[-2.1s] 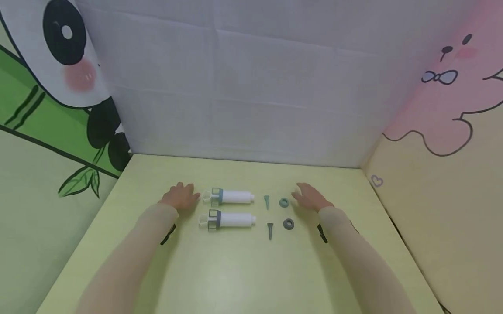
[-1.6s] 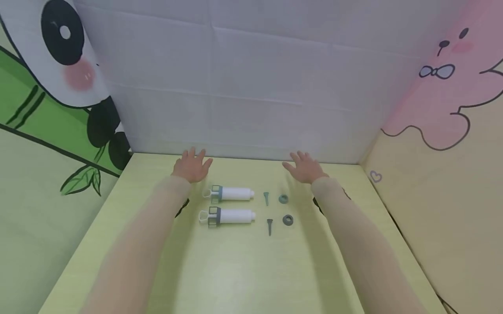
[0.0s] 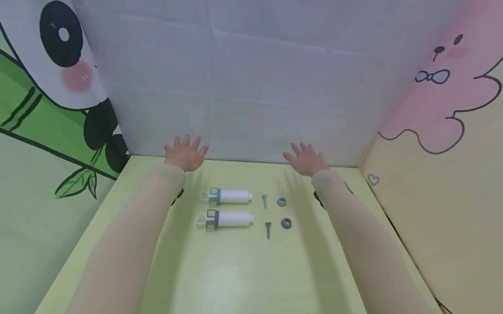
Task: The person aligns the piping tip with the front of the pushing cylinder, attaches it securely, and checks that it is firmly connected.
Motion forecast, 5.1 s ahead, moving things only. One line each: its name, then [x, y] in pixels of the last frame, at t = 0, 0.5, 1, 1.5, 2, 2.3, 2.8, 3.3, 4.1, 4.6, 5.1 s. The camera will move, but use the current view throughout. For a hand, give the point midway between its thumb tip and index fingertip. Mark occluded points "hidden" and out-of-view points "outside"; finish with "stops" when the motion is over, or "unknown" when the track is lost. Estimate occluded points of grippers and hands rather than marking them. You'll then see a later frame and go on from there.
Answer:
gray piping tip: [268, 229] [268, 229] [268, 229] [268, 229] [268, 229] [268, 229] [271, 225] [269, 210] [272, 202] [278, 201] [280, 200]
gray coupler ring: [286, 223] [286, 223] [286, 223] [286, 223] [287, 221] [288, 221] [288, 220] [283, 212] [277, 203] [275, 201] [274, 199]

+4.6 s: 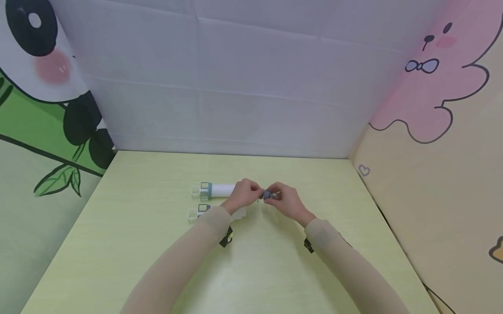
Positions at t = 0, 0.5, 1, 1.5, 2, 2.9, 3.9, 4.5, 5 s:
white piping cylinder with gray collar: [210, 208] [210, 208] [210, 208] [210, 208] [210, 208] [218, 212] [228, 203] [230, 198] [228, 193]
left hand: [257, 192] [258, 192] [256, 193] [255, 192] [232, 202] [219, 214] [228, 202] [229, 200] [230, 197]
right hand: [259, 196] [258, 194] [257, 193] [258, 193] [258, 195] [255, 197] [249, 201] [249, 199] [249, 197]

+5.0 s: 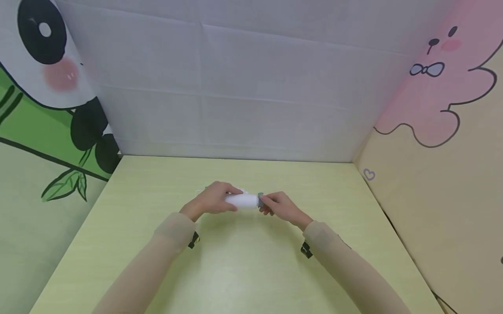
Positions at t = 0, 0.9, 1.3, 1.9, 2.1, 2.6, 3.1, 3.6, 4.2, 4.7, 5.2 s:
right hand: [252, 201] [251, 200] [251, 199] [254, 197] [255, 196] [256, 195] [258, 194] [258, 189] [258, 194] stops

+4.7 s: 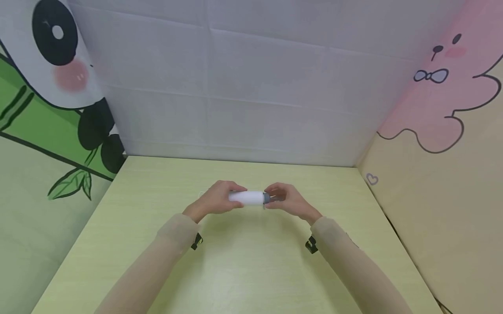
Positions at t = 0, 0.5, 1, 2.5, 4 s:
white piping cylinder with gray collar: [236, 198] [237, 198] [237, 199] [236, 199] [233, 210]
gray piping tip: [274, 198] [276, 198] [277, 199] [275, 199] [266, 211]
gray coupler ring: [266, 198] [267, 199] [267, 199] [266, 199] [259, 211]
left hand: [239, 198] [239, 198] [239, 199] [239, 199] [232, 211]
right hand: [258, 198] [259, 196] [260, 198] [257, 200] [249, 213]

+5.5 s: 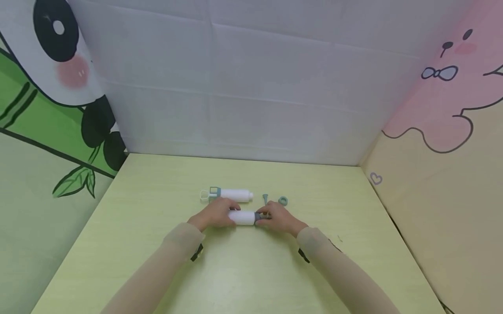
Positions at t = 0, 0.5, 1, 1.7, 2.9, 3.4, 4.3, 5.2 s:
teal piping tip: [266, 199] [266, 199] [266, 199] [266, 199] [265, 202] [265, 198] [264, 186] [268, 185]
teal coupler ring: [283, 201] [283, 201] hidden hidden [283, 201] [283, 200] [270, 190] [265, 185]
left hand: [231, 218] [232, 217] [234, 209] [243, 197] [258, 195] [257, 190] [254, 180] [257, 182]
right hand: [249, 218] [249, 216] [255, 203] [268, 195] [273, 200] [274, 198] [261, 190] [257, 185]

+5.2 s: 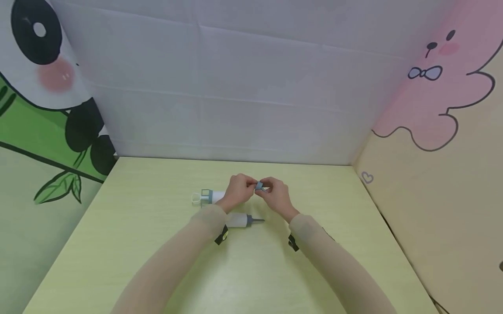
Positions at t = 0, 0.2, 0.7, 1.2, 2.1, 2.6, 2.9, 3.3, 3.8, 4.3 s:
white piping cylinder with teal collar: [218, 197] [218, 197] [218, 197] [218, 197] [218, 197] [219, 195] [219, 196] [218, 190] stops
left hand: [251, 184] [250, 184] [250, 183] [250, 184] [217, 194] [216, 197] [218, 197] [218, 193] [217, 188] [219, 186]

